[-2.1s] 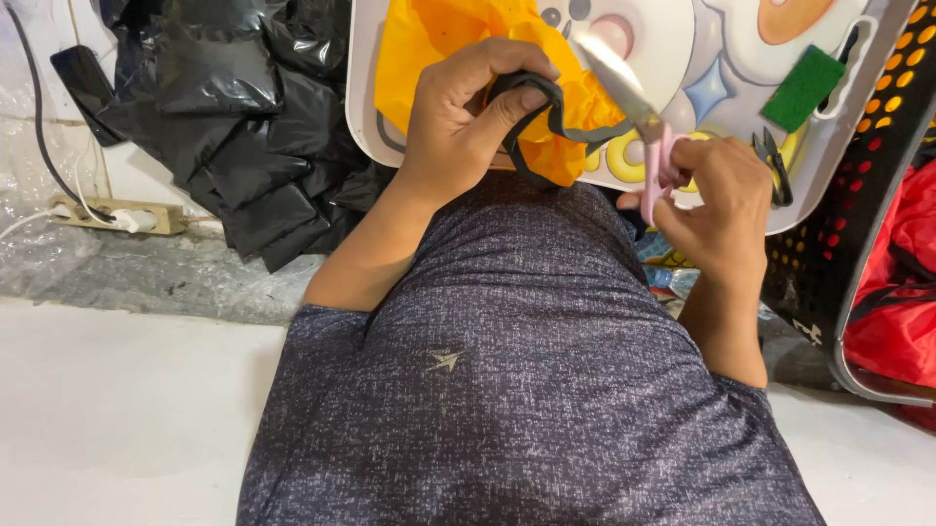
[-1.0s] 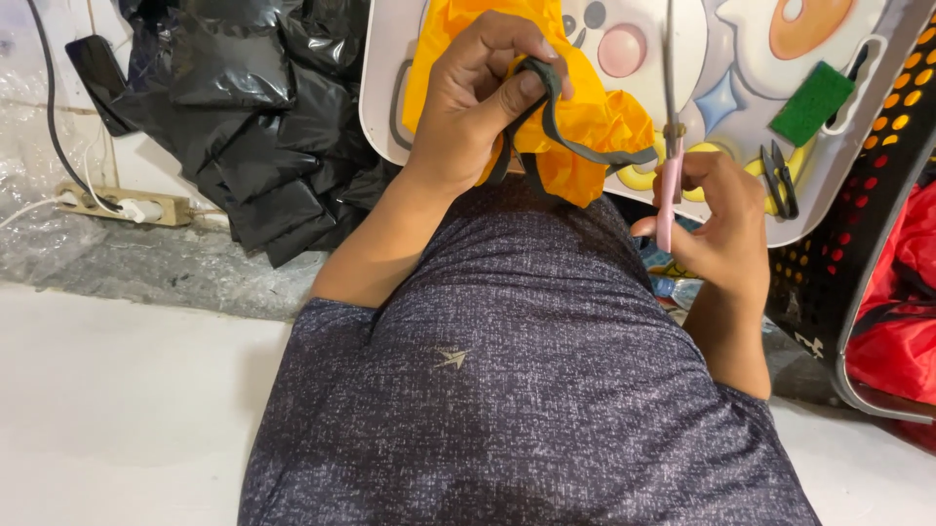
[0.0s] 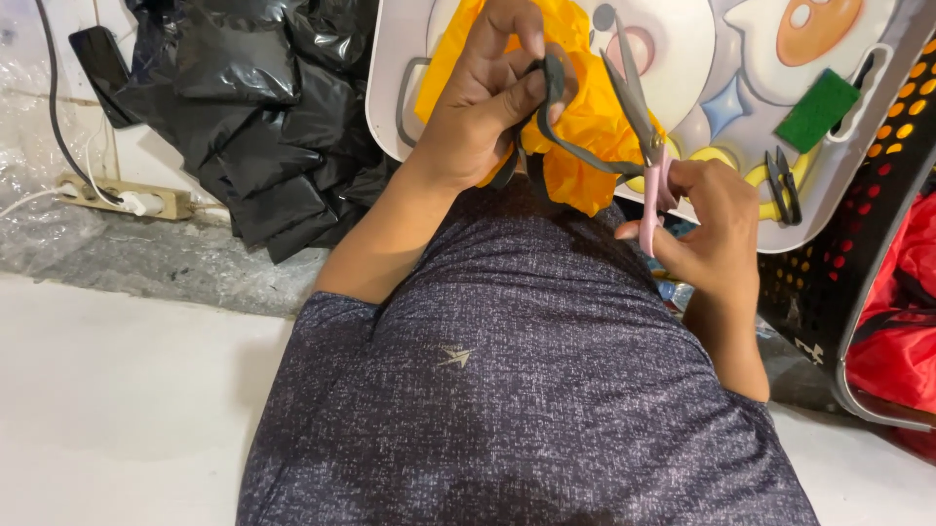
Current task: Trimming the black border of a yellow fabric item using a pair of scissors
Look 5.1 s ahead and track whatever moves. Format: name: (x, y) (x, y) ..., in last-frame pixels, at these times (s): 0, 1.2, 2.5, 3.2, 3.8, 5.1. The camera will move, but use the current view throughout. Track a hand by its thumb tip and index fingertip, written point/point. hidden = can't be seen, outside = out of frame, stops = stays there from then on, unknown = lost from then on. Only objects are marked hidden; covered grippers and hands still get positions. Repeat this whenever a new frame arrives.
pink-handled scissors: (655, 148) (661, 147) (644, 149) (639, 157) stops
left hand: (541, 81)/(536, 64) (550, 72)/(574, 40) (555, 98)/(580, 77) (557, 100)/(584, 81) (556, 100)/(583, 81) (556, 110)/(572, 87)
right hand: (614, 231)/(663, 192) (630, 217)/(693, 190) (672, 173)/(692, 199) (636, 195)/(675, 190) (644, 180)/(681, 201) (646, 181)/(680, 203)

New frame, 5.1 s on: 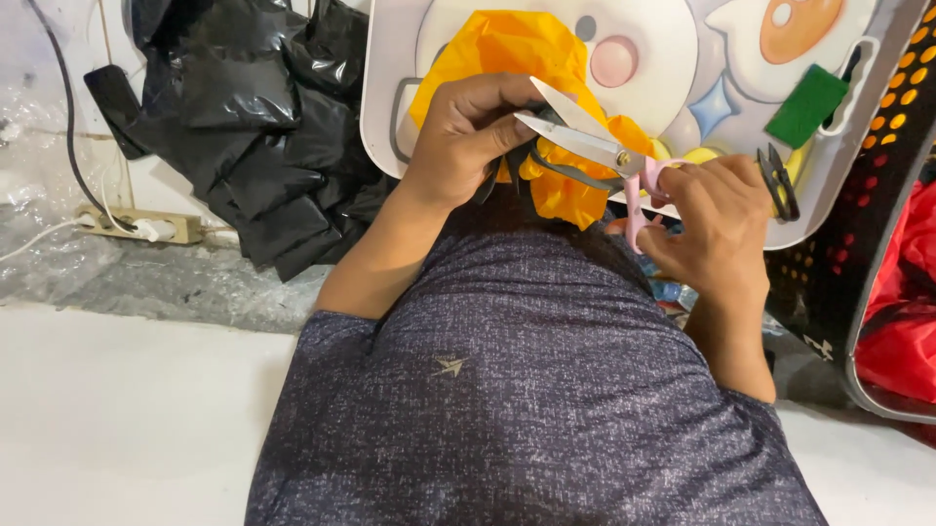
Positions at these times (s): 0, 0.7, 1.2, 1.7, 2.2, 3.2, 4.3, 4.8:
pink-handled scissors: (623, 159) (713, 122) (687, 42) (650, 48) (660, 57) (624, 143) (636, 150) (720, 110)
yellow fabric item with black border: (526, 105) (519, 94) (513, 86) (518, 87) (521, 94) (502, 84) (500, 92) (520, 102)
left hand: (536, 121)/(550, 98) (553, 112)/(556, 102) (574, 129)/(584, 114) (572, 109)/(580, 106) (570, 92)/(570, 92) (545, 96)/(546, 77) (545, 99)/(548, 90) (552, 89)/(556, 66)
right hand: (634, 184)/(669, 204) (627, 184)/(673, 172) (604, 126)/(649, 109) (588, 129)/(616, 117) (592, 116)/(631, 99) (617, 180)/(660, 191) (619, 200)/(674, 191) (633, 198)/(680, 170)

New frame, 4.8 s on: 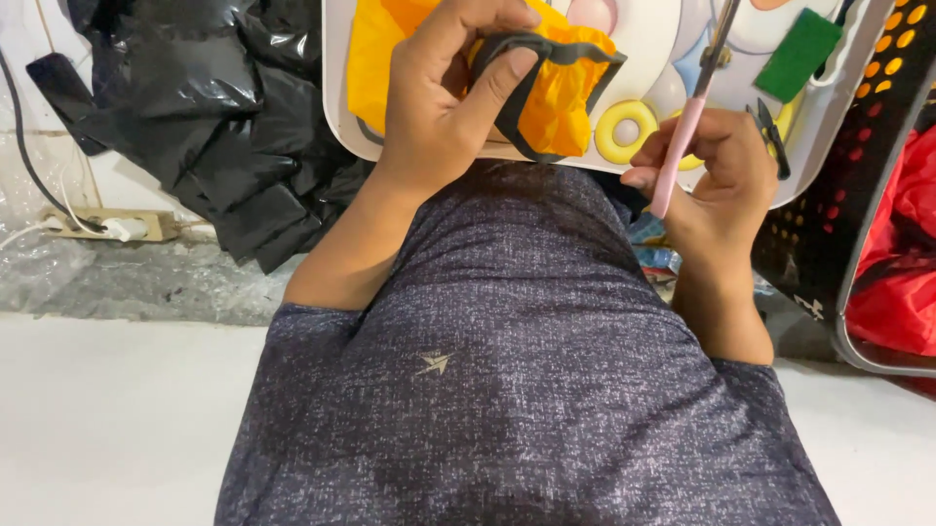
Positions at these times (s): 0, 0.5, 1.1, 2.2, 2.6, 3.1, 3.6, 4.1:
pink-handled scissors: (709, 66) (672, 89) (645, 89) (676, 95) (643, 105) (640, 105) (656, 104) (637, 111)
yellow fabric item with black border: (490, 70) (503, 41) (485, 24) (457, 45) (451, 42) (453, 50) (455, 56) (458, 60)
left hand: (524, 53)/(527, 26) (541, 42)/(515, 23) (534, 33)/outside (550, 66)/(512, 7) (547, 57)/(518, 15) (545, 86)/(526, 34) (542, 92)/(515, 46) (540, 90)/(523, 44)
right hand: (620, 168)/(668, 134) (613, 174)/(659, 152) (595, 179)/(635, 163) (626, 192)/(686, 161) (617, 168)/(675, 150) (633, 153)/(685, 165) (645, 140)/(702, 161) (609, 168)/(676, 155)

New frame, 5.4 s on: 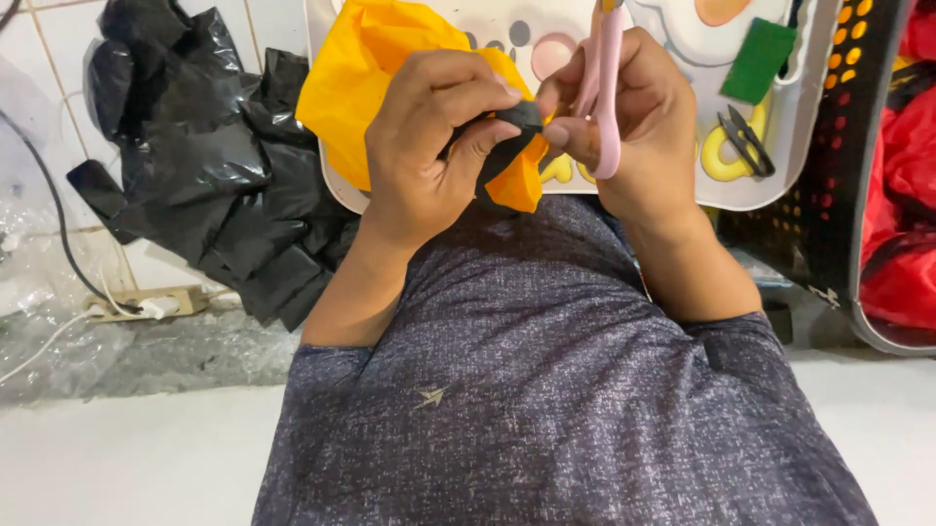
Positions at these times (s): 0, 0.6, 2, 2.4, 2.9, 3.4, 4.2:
pink-handled scissors: (607, 22) (615, 37) (597, 64) (636, 58) (602, 140) (598, 141) (609, 143)
yellow fabric item with black border: (424, 88) (414, 120) (494, 101) (509, 107) (476, 115) (477, 110) (466, 103)
left hand: (510, 121)/(513, 97) (529, 126)/(517, 106) (543, 136)/(531, 69) (518, 110)/(496, 92) (496, 109)/(488, 87) (479, 107)/(484, 88) (481, 112)/(490, 93)
right hand: (539, 133)/(575, 83) (546, 139)/(585, 93) (545, 105)/(569, 69) (581, 124)/(610, 91) (573, 221)/(625, 185) (579, 201)/(639, 172) (608, 190)/(664, 179)

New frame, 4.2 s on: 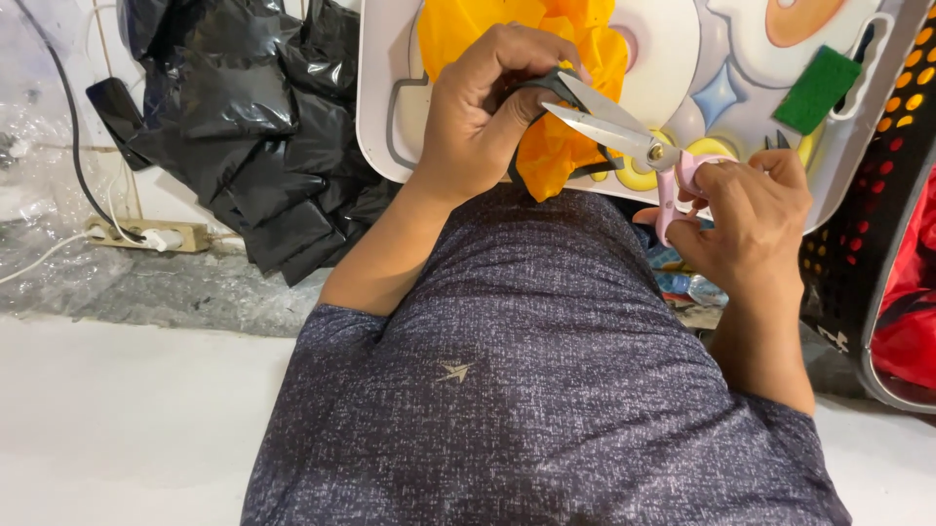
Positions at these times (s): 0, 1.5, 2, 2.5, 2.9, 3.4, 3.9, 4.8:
pink-handled scissors: (655, 150) (662, 147) (691, 149) (686, 142) (649, 151) (616, 162) stops
yellow fabric item with black border: (534, 80) (509, 84) (529, 88) (525, 93) (526, 89) (516, 84) (517, 77) (512, 72)
left hand: (549, 93)/(560, 75) (550, 98)/(557, 89) (542, 90)/(548, 72) (545, 86)/(548, 76) (534, 81)/(533, 71) (519, 75)/(505, 75) (521, 81)/(513, 72) (517, 87)/(507, 76)
right hand: (644, 198)/(704, 196) (656, 195)/(710, 186) (644, 208)/(706, 183) (638, 201)/(701, 188) (617, 200)/(676, 200) (583, 234)/(644, 218) (589, 224)/(652, 233) (604, 202)/(652, 234)

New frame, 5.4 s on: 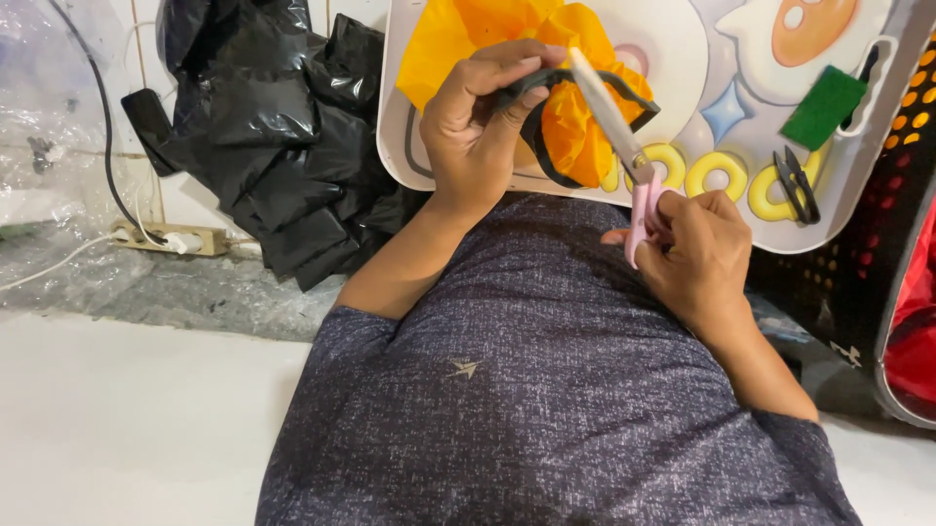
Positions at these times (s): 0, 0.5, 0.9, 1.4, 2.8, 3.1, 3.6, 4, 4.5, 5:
pink-handled scissors: (639, 164) (703, 70) (730, 94) (689, 87) (713, 159) (715, 157) (711, 157) (711, 154) (699, 160) (680, 159)
yellow fabric item with black border: (535, 76) (547, 86) (565, 89) (538, 94) (492, 121) stops
left hand: (540, 92)/(535, 72) (564, 120)/(578, 132) (611, 150)/(608, 100) (593, 130)/(588, 120) (560, 127)/(557, 117) (553, 134)/(551, 123) (552, 136)/(549, 127) (550, 135)/(546, 127) (556, 135)/(552, 128) (558, 132)/(554, 126)
right hand: (611, 223)/(664, 225) (633, 126)/(660, 107) (673, 104)/(699, 89) (628, 117)/(654, 104) (706, 195)/(780, 204) (712, 208)/(785, 192) (698, 210)/(789, 207) (720, 178)/(786, 191) (685, 204)/(761, 198) (667, 201)/(737, 202)

